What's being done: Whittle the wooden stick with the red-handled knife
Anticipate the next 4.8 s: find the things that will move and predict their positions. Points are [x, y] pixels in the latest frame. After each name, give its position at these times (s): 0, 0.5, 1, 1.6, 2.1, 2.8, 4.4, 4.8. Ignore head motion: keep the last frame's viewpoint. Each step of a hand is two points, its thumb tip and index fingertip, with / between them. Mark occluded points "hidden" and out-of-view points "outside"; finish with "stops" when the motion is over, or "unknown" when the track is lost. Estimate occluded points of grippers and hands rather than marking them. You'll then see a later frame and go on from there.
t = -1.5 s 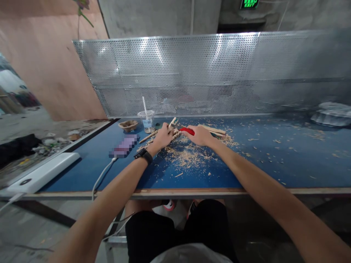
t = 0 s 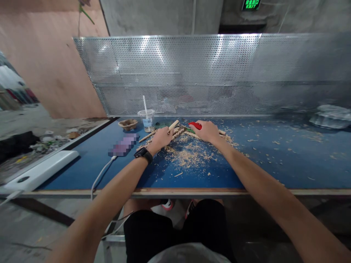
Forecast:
red-handled knife: [194, 125] [199, 124] [186, 129] [203, 122] [184, 130] [202, 126] [187, 130] [186, 132]
right hand: [190, 125]/[195, 128] [195, 126]/[200, 128] [182, 131]/[187, 134] [199, 123]/[203, 125] [180, 132]/[185, 135] [198, 126]/[204, 130] [182, 131]/[190, 137] [182, 133]/[189, 139]

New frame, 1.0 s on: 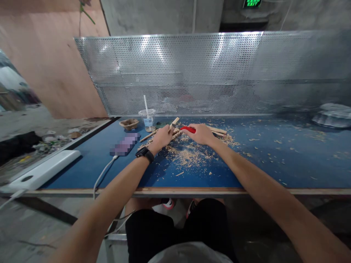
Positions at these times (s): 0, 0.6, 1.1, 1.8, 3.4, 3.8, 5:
red-handled knife: [187, 129] [204, 121] [184, 130] [203, 125] [187, 129] stops
right hand: [183, 130]/[188, 133] [200, 122]/[204, 124] [180, 132]/[185, 134] [198, 126]/[205, 129] [183, 130]/[190, 137] stops

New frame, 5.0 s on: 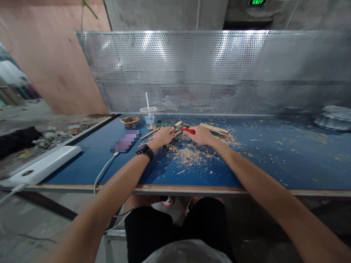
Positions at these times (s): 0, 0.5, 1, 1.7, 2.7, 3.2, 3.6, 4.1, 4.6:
red-handled knife: [188, 130] [192, 126] [192, 127] [188, 129] [189, 129] [190, 126] [189, 129] [195, 126] [192, 125]
pale pointed wooden stick: [173, 128] [173, 129] [173, 128] [172, 129] [172, 128] [173, 128] [172, 129] [169, 124] [167, 119]
right hand: [184, 131]/[190, 137] [188, 127]/[194, 133] [189, 129]/[195, 135] [185, 131]/[191, 138] [186, 130]/[191, 138] [187, 127]/[190, 127] [186, 130]/[189, 134] [191, 126]/[196, 131] [188, 126]/[192, 130]

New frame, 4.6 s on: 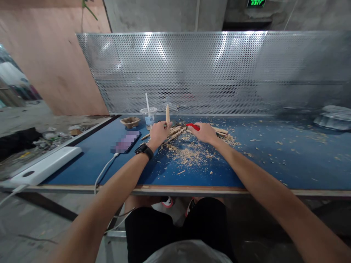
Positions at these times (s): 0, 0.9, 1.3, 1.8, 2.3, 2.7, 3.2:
red-handled knife: [192, 126] [194, 121] [189, 128] [191, 121] [200, 124] [189, 124] [198, 124]
pale pointed wooden stick: [167, 119] [173, 125] [175, 123] [171, 123] [175, 125] [172, 126] [173, 123]
right hand: [188, 126]/[192, 131] [191, 123]/[195, 127] [185, 129]/[190, 136] [189, 123]/[192, 122] [197, 124]/[200, 127] [187, 126]/[189, 126] [195, 125]/[199, 128]

